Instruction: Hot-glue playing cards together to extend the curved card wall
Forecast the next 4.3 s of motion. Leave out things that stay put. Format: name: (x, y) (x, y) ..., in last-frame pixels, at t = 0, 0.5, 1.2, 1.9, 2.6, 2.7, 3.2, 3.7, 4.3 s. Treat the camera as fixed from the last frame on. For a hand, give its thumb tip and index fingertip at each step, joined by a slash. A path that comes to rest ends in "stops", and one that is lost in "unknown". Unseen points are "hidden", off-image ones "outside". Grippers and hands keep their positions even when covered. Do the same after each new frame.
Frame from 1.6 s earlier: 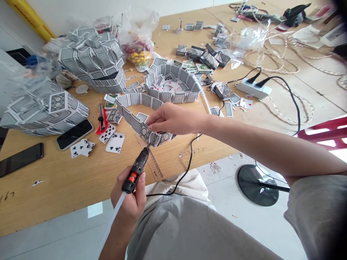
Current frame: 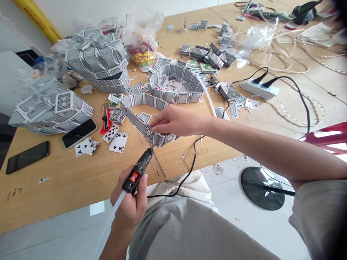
black hot glue gun: (139, 170) (140, 163) (140, 164) (140, 165) (140, 166) (141, 166) (139, 165) (135, 165) (131, 164)
left hand: (143, 176)/(138, 168) (145, 169)/(138, 161) (145, 169)/(139, 160) (144, 170)/(138, 161) (145, 170)/(139, 162) (145, 170)/(139, 162) (142, 170)/(139, 162) (140, 170)/(139, 166) (136, 169)/(140, 169)

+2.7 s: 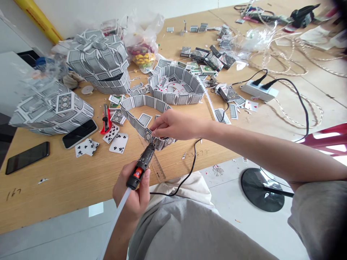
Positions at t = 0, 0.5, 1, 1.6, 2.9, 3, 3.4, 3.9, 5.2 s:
black hot glue gun: (141, 167) (140, 166) (135, 166) (132, 165) (133, 167) (133, 166) (131, 168) (131, 167) (129, 163)
left hand: (146, 171)/(139, 162) (142, 170)/(139, 163) (140, 171)/(139, 167) (136, 170)/(140, 170) (137, 172)/(139, 170) (137, 171)/(138, 169) (134, 173)/(138, 174) (135, 171)/(139, 174) (133, 168)/(138, 166)

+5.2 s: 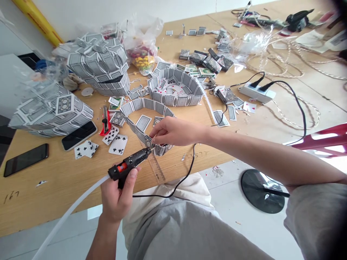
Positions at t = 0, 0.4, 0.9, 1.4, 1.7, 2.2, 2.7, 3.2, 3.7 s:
black hot glue gun: (128, 165) (129, 165) (130, 167) (132, 169) (130, 170) (132, 170) stops

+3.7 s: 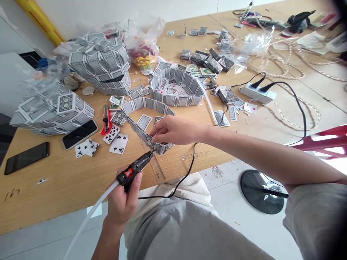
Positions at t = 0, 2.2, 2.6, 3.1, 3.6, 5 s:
black hot glue gun: (134, 170) (133, 168) (125, 168) (120, 157) (115, 154) (121, 153)
curved playing-card wall: (144, 135) (144, 134) (147, 133) (155, 131) hidden (158, 125)
left hand: (138, 174)/(139, 172) (136, 173)/(141, 176) (129, 171)/(136, 175) (125, 157)/(133, 166) (126, 153)/(134, 169) (125, 157)/(124, 174)
right hand: (154, 142)/(151, 140) (154, 140)/(152, 139) (160, 141)/(156, 140) (172, 142)/(167, 143) unknown

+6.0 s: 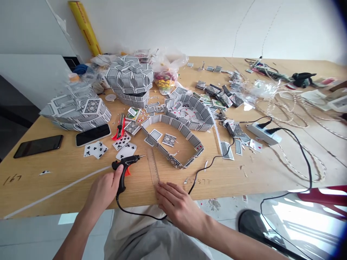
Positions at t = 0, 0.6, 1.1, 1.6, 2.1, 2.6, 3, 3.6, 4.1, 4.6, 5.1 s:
black hot glue gun: (124, 165) (125, 164) (127, 160) (129, 160) (127, 163) stops
clear plastic ruler: (154, 170) (184, 167) (209, 146) (195, 150) (182, 161) (176, 169) (175, 166) (178, 175) (178, 176) (179, 177) (182, 178)
left hand: (121, 168)/(117, 188) (123, 167)/(118, 185) (141, 166)/(140, 165) (146, 163)/(145, 167) (152, 193)/(155, 198) (163, 179)/(166, 163) (162, 180)/(164, 165) (165, 184)/(167, 170) (166, 186)/(168, 171) (167, 187)/(169, 172) (168, 188)/(170, 173)
right hand: (160, 204)/(153, 194) (212, 180)/(214, 174) (241, 162)/(242, 159) (230, 162)/(228, 160) (222, 164)/(219, 160) (198, 165)/(195, 160) (169, 182)/(170, 177) (171, 178)/(171, 180) (170, 179)/(171, 181) stops

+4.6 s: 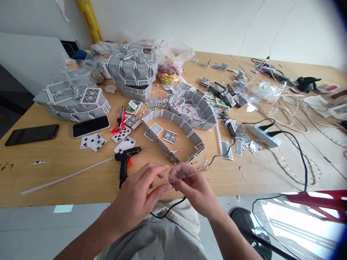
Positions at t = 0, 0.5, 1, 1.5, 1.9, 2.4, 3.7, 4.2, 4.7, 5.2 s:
clear plastic ruler: (180, 175) (183, 175) (186, 175) (184, 175) (180, 165) (177, 159) (166, 153) (167, 151) (168, 150) (173, 152)
left hand: (167, 184)/(170, 169) (168, 185)/(171, 170) (169, 186)/(172, 171) (169, 186)/(171, 172) (165, 181)/(171, 173) (165, 174)/(172, 174) (163, 171)/(170, 169) (163, 169)/(170, 166) (166, 169)/(172, 166) (166, 175)/(173, 178)
right hand: (170, 178)/(171, 181) (171, 177)/(172, 180) (175, 179)/(169, 179) (172, 179)/(170, 182) (169, 178)/(167, 182) (173, 174)/(171, 172) (168, 175)/(162, 172) (168, 173)/(164, 167) (170, 171)/(165, 170) (172, 171)/(167, 171)

